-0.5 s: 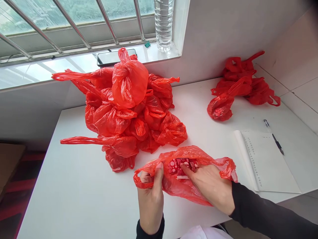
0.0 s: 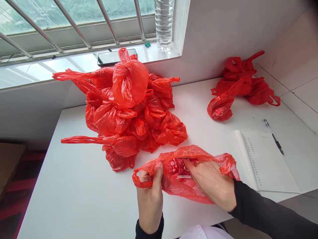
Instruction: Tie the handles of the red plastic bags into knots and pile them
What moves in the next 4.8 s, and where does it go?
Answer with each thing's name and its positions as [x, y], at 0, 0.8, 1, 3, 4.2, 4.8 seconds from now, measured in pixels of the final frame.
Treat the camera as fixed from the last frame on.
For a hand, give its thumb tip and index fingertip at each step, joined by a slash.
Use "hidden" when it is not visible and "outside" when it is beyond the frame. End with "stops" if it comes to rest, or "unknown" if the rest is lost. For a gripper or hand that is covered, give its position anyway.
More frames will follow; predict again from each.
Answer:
red plastic bag with snack packets: [183, 173] [186, 174] [188, 168] [198, 206] [187, 185] [180, 171]
left hand: [162, 165]/[162, 161] [161, 166]/[162, 163] [158, 171]/[157, 174] unknown
right hand: [203, 174]/[192, 168] [206, 182]/[183, 166] [236, 174]/[223, 152] [208, 200]/[197, 206] [189, 164]/[189, 169] [202, 149]/[201, 159]

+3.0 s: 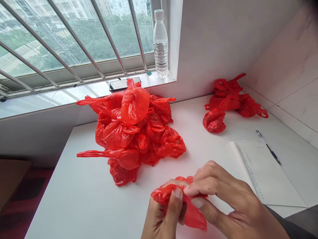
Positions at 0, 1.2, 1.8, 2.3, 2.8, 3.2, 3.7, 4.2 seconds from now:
red plastic bag with snack packets: [188, 202] [185, 194] [180, 182] [179, 183] [178, 181] [174, 180] [174, 181] [181, 180]
right hand: [197, 198]/[187, 201] [185, 173]/[186, 178] [198, 160]/[198, 170] [198, 154]/[198, 166] [204, 152]/[203, 165] [186, 181]/[178, 169] [184, 181]/[177, 168] [206, 160]/[200, 170]

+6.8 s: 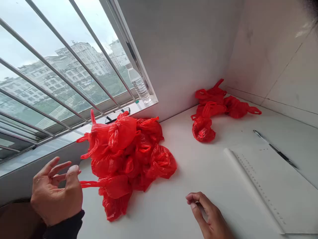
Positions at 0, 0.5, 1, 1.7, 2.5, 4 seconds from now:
red plastic bag: [203, 129] [203, 129] [203, 135] [173, 207] [176, 208] [176, 215]
right hand: [193, 203]/[187, 203] [201, 148]/[199, 145] [202, 139]/[205, 137] [184, 227]/[178, 217] [194, 214]/[189, 202] [199, 194]/[197, 189]

